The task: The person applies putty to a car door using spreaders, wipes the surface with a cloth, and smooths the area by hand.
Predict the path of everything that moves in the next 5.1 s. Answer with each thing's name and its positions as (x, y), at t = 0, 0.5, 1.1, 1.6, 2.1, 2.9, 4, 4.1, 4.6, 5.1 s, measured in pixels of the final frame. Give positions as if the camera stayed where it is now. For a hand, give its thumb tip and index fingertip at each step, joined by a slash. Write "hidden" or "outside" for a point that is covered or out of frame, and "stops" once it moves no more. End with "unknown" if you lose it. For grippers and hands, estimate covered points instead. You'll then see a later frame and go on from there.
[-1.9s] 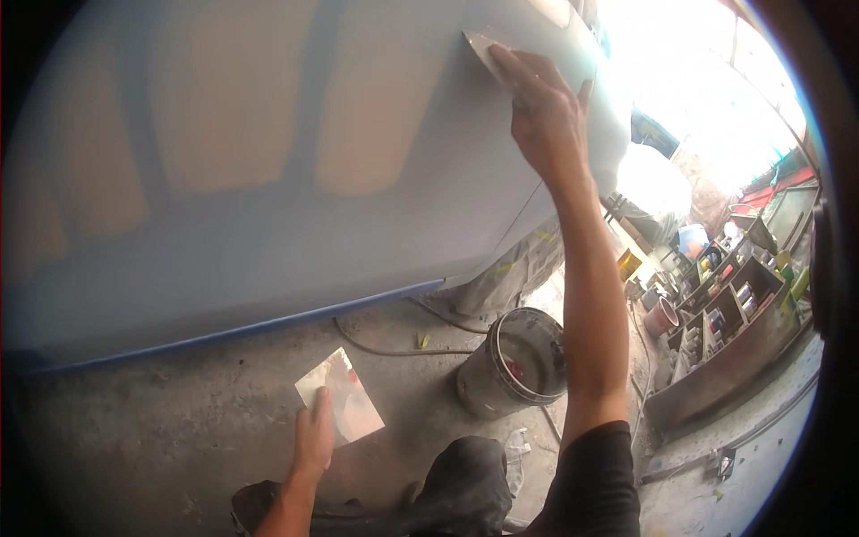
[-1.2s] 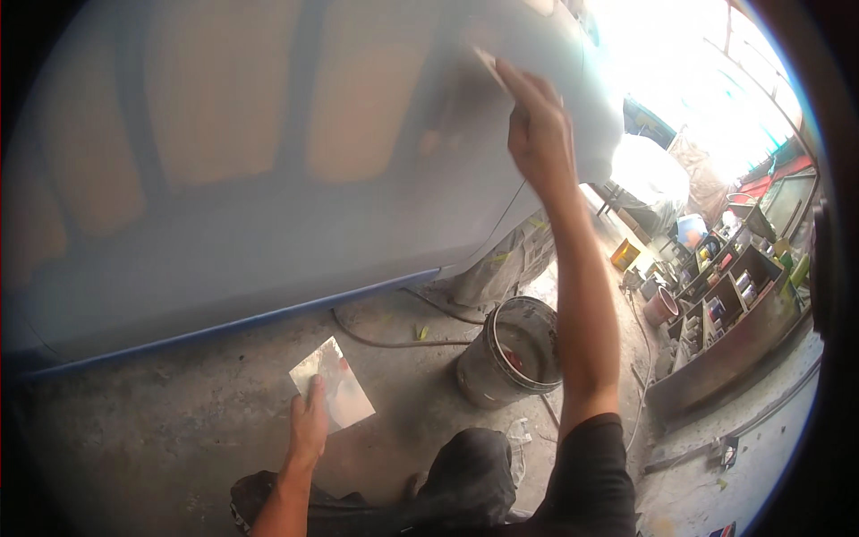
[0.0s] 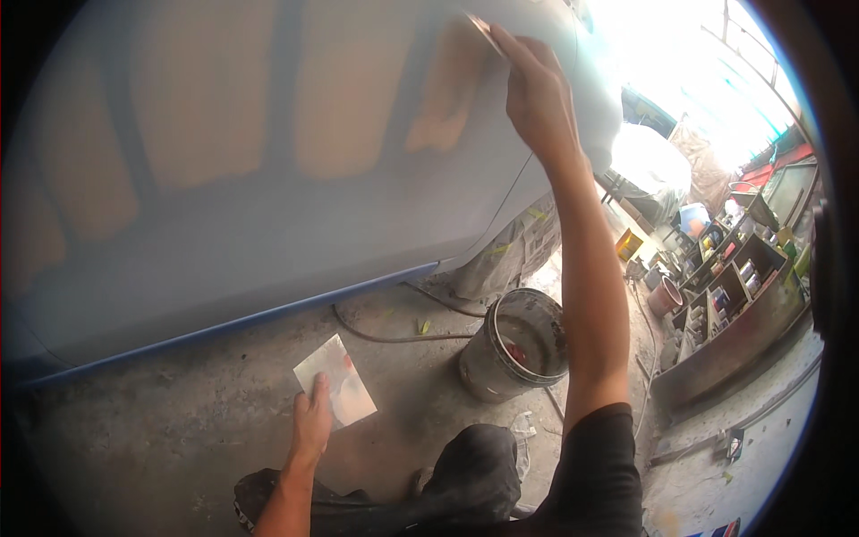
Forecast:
square metal putty spreader: (487, 35) (438, 142) (363, 342) (352, 363) (478, 31) (489, 25) (475, 42) (478, 26) (457, 74) (422, 202)
square metal spreader with putty dab: (336, 383) (337, 385) (318, 361) (304, 354) (300, 362) (301, 365) (300, 368) (302, 367) (313, 374) (309, 373)
left hand: (318, 375)/(332, 389) (313, 378)/(332, 376) (303, 367)/(312, 354) (299, 365)/(320, 362) (271, 362)/(291, 353) (275, 364)/(293, 364) (275, 365)/(292, 360) (277, 364)/(293, 359) (288, 371)/(307, 368) (285, 367)/(304, 363)
right hand: (520, 71)/(496, 29) (453, 171)/(425, 132) (397, 360)/(360, 320) (381, 377)/(342, 359) (526, 65)/(494, 29) (521, 59)/(489, 20) (509, 73)/(482, 36) (511, 56)/(482, 18) (484, 100)/(451, 57) (438, 219)/(408, 192)

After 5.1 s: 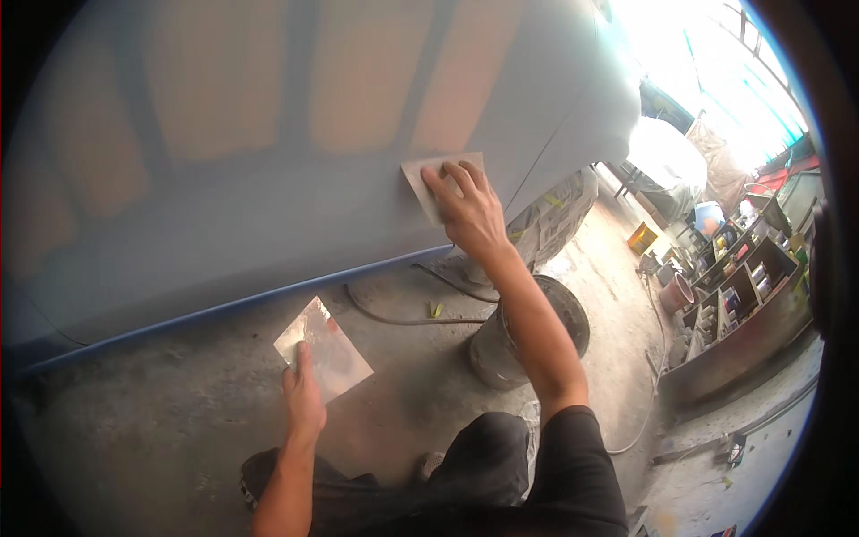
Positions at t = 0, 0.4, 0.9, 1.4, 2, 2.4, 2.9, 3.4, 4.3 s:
square metal putty spreader: (442, 183) (522, 23) (482, 49) (439, 187) (407, 337) outside outside (491, 24) (444, 205)
left hand: (299, 345)/(317, 341) (301, 342)/(318, 338) (298, 348)/(316, 343) (292, 348)/(315, 338) (295, 342)/(297, 324) (312, 341)/(317, 329) (314, 343)/(319, 330) (314, 345)/(318, 334) (308, 344)/(311, 332)
right hand: (457, 201)/(428, 172) (544, 45)/(518, 4) (513, 74)/(480, 32) (448, 203)/(426, 169) (433, 354)/(389, 337) (532, 38)/outside outside (521, 54)/(490, 9) (463, 227)/(449, 187)

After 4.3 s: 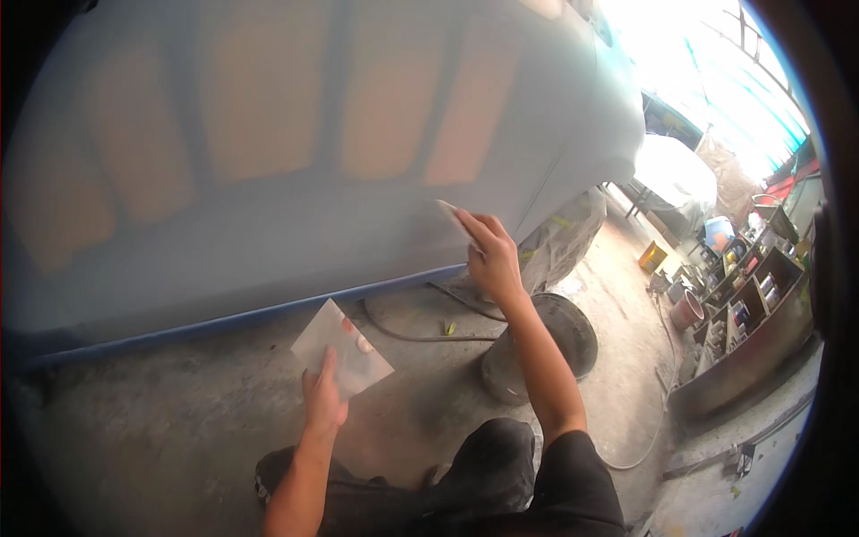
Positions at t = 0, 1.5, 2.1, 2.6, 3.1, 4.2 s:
square metal putty spreader: (459, 226) (413, 337) (434, 380) (450, 349) (466, 300) (389, 317)
square metal spreader with putty dab: (341, 350) (345, 341) (323, 334) (361, 334) (385, 351) (365, 366)
left hand: (330, 349)/(333, 339) (323, 334)/(348, 327) (314, 329)/(333, 323) (353, 330)/(367, 324) (371, 346)/(384, 341) (346, 354)/(360, 345)
right hand: (476, 246)/(463, 209) (427, 357)/(410, 336) (449, 345)/(433, 338) (461, 319)/(454, 317) (494, 287)/(475, 287) outside/(259, 525)

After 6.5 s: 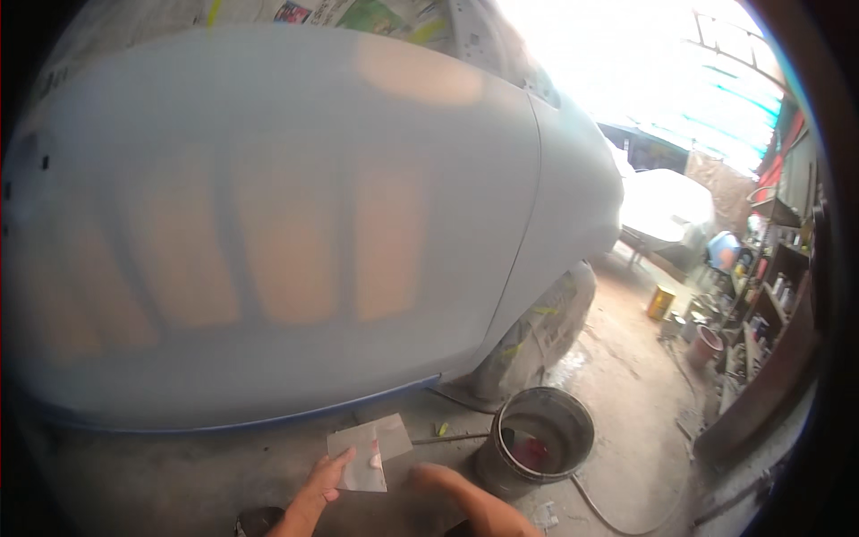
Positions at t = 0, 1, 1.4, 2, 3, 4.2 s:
square metal putty spreader: (385, 438) (438, 451) (471, 459) (465, 445) (462, 471) (411, 468)
square metal spreader with putty dab: (357, 458) (412, 467) (422, 473) (407, 469) (380, 490) (367, 499)
left hand: (356, 450)/(355, 449) (412, 457)/(422, 460) (415, 470)/(427, 467) (400, 464)/(416, 466) (367, 479)/(388, 479) (350, 489)/(372, 488)
right hand: (403, 485)/(414, 485) (477, 504)/(486, 515) (481, 480)/(461, 482) (490, 442)/(475, 442) (469, 471)/(470, 470) (434, 465)/(412, 472)

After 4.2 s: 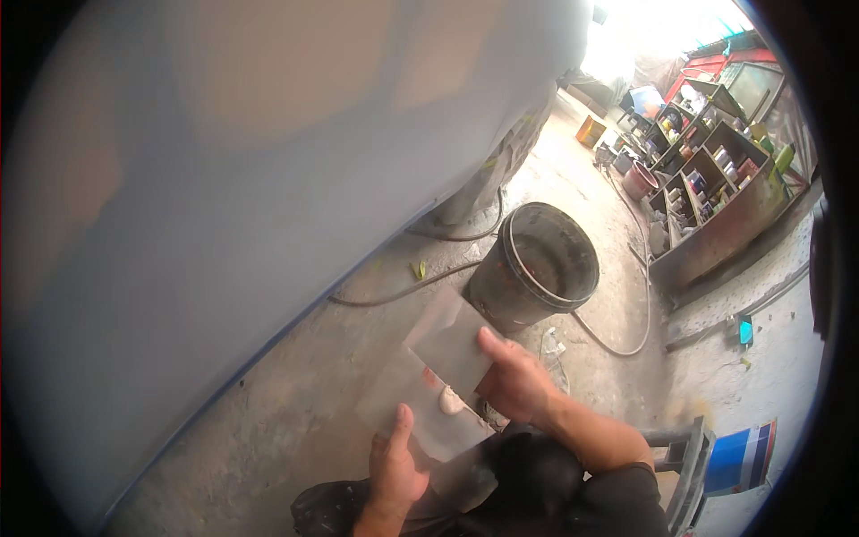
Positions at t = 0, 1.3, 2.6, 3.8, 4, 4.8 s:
square metal putty spreader: (454, 341) (383, 351) (402, 377) (395, 384) (392, 391) (397, 351)
square metal spreader with putty dab: (423, 408) (377, 401) (404, 432) (397, 436) (394, 443) (392, 408)
left hand: (400, 408)/(413, 388) (371, 402)/(361, 390) (397, 435)/(383, 419) (391, 445)/(374, 426) (387, 451)/(372, 435) (385, 411)/(369, 396)
right hand: (487, 327)/(452, 345) (479, 50)/(516, 24) outside/(537, 3) (380, 93)/(439, 50) (471, 24)/(513, 17) unknown

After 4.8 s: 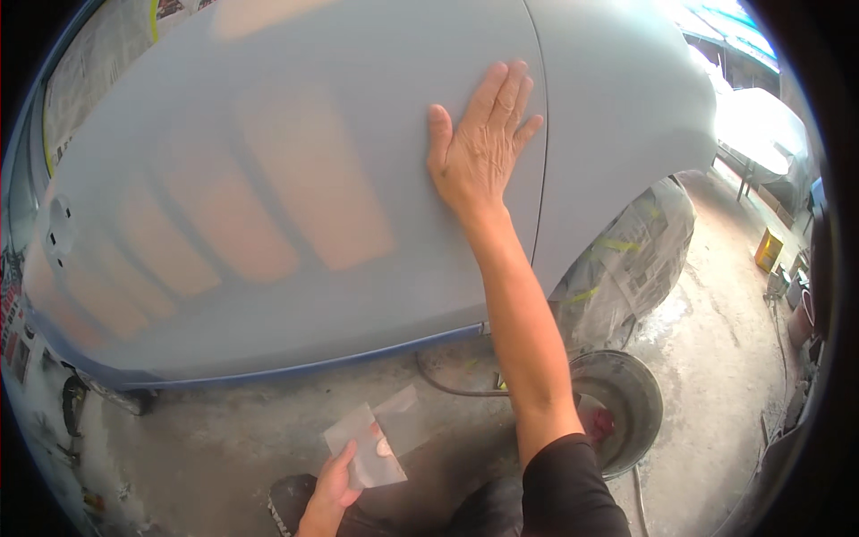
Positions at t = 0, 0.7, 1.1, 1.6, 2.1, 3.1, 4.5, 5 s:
square metal putty spreader: (400, 420) (411, 408) (409, 409) (411, 409) (407, 413) (418, 410) (424, 405) (380, 369)
square metal spreader with putty dab: (365, 448) (374, 429) (372, 430) (372, 429) (369, 433) (378, 431) (386, 432) (361, 410)
left hand: (352, 443)/(363, 434) (364, 423)/(373, 418) (361, 425)/(368, 417) (361, 426)/(368, 415) (356, 427)/(365, 418) (363, 425)/(378, 416) (370, 420)/(393, 411) (340, 405)/(358, 392)

